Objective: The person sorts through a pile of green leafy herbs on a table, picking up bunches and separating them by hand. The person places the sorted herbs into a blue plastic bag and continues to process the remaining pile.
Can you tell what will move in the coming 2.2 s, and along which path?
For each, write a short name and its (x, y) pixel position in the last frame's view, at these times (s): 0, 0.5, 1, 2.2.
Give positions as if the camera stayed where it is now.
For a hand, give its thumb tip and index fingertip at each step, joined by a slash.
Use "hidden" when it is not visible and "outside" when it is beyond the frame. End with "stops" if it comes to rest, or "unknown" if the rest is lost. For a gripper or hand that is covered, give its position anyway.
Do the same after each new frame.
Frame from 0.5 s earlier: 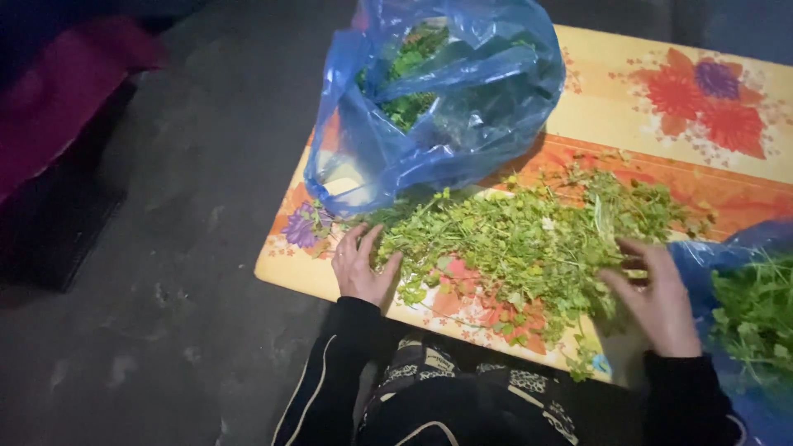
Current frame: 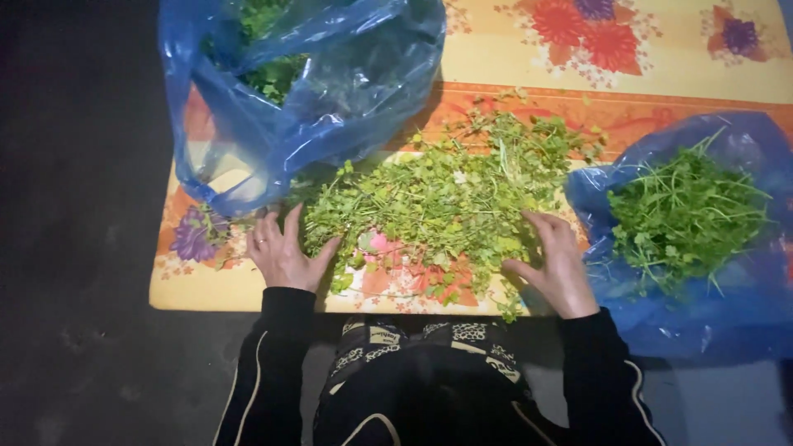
pile of yellowish-green leafy herbs: (434, 204) (427, 199) (457, 185) (400, 205)
left hand: (336, 242)/(299, 204) (326, 235)/(317, 214) (366, 216)/(357, 183) (331, 250)/(302, 202)
right hand: (497, 265)/(522, 212) (504, 226)/(493, 205) (542, 169)/(552, 123) (472, 222)/(479, 181)

